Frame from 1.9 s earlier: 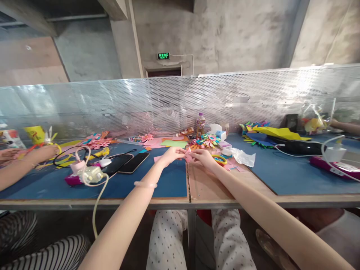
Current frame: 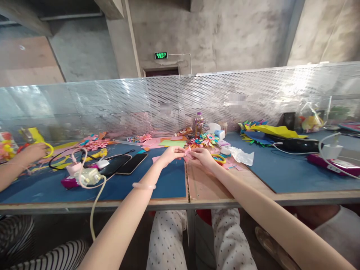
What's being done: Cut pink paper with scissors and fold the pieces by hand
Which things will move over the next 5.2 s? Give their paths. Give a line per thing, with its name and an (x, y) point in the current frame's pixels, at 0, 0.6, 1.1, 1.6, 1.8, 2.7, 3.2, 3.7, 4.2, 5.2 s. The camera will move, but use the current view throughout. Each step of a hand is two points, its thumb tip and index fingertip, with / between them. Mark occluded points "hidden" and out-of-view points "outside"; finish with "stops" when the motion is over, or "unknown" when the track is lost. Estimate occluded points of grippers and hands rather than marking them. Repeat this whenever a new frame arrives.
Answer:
right hand: (190, 152)/(188, 153) (189, 152)/(188, 153) (187, 154)/(186, 156) (188, 153)/(188, 156) (188, 153)/(188, 156) (186, 157)/(187, 160) (186, 158)/(187, 161) (186, 158)/(186, 162) (186, 159)/(187, 163) (185, 159)/(189, 164)

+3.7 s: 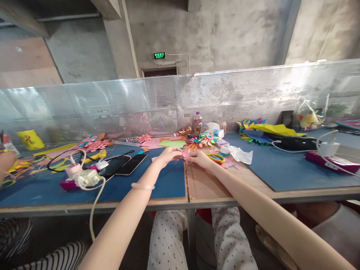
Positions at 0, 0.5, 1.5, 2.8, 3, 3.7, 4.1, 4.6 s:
small folded pink paper: (186, 154) (186, 153) (184, 152) (188, 160) stops
left hand: (183, 154)/(183, 153) (183, 154)/(183, 153) (181, 152)/(181, 151) (185, 159)/(184, 159) stops

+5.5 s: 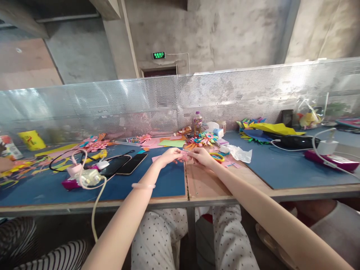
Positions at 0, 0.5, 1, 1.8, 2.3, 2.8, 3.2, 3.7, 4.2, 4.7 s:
small folded pink paper: (185, 156) (184, 154) (178, 152) (184, 153) (186, 155) (187, 156) (184, 155) (179, 152) (177, 149) (177, 146)
scissors with red and yellow handles: (214, 156) (214, 156) (204, 157) (194, 147) (188, 149) (188, 149) (193, 147) (200, 149) (202, 151) (202, 152)
left hand: (186, 154)/(185, 155) (184, 154)/(182, 154) (180, 153)/(179, 154) (186, 156)/(188, 154) (187, 158)/(191, 155) (187, 158)/(190, 156) (185, 158)/(186, 157) (180, 154)/(181, 153) (179, 150)/(180, 148) (179, 148)/(180, 146)
right hand: (188, 152)/(191, 158) (189, 150)/(191, 156) (203, 159)/(210, 159) (194, 153)/(198, 154) (188, 158)/(188, 155) (189, 159)/(193, 152) (196, 156)/(200, 149) (199, 151)/(203, 151) (202, 155)/(204, 154) (205, 157)/(206, 157)

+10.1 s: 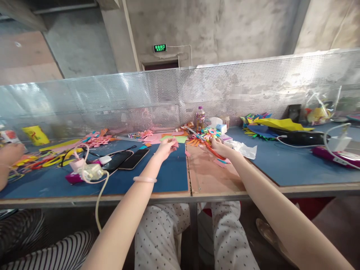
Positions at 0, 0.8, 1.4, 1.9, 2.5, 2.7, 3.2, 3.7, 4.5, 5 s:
small folded pink paper: (174, 144) (174, 143) (175, 143) (178, 141) stops
scissors with red and yellow handles: hidden (205, 139) (204, 139) (200, 144) stops

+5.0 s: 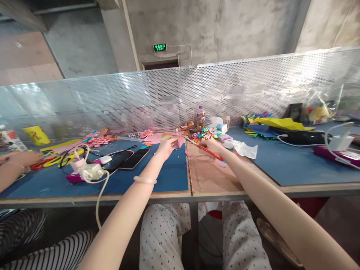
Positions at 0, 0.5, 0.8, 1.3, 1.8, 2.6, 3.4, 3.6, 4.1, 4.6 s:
small folded pink paper: (180, 141) (180, 141) (180, 141) (180, 141) (180, 142) (183, 144) (187, 149) stops
scissors with red and yellow handles: (200, 146) (199, 146) (199, 146) (199, 147) (199, 147) (207, 150) (216, 151) stops
left hand: (179, 138)/(179, 138) (179, 138)/(179, 138) (178, 138)/(179, 137) (178, 139)/(179, 138) (178, 138)/(179, 138) (182, 143)/(181, 141) (185, 148)/(184, 146) (185, 149)/(184, 146) (187, 145)/(190, 147) (187, 150)/(187, 148)
right hand: (202, 150)/(203, 151) (203, 150)/(205, 151) (202, 150)/(204, 151) (202, 151)/(205, 152) (203, 150)/(205, 152) (206, 152)/(213, 153) (194, 145)/(192, 149) (193, 148)/(191, 150) (193, 151)/(194, 153) (192, 148)/(193, 151)

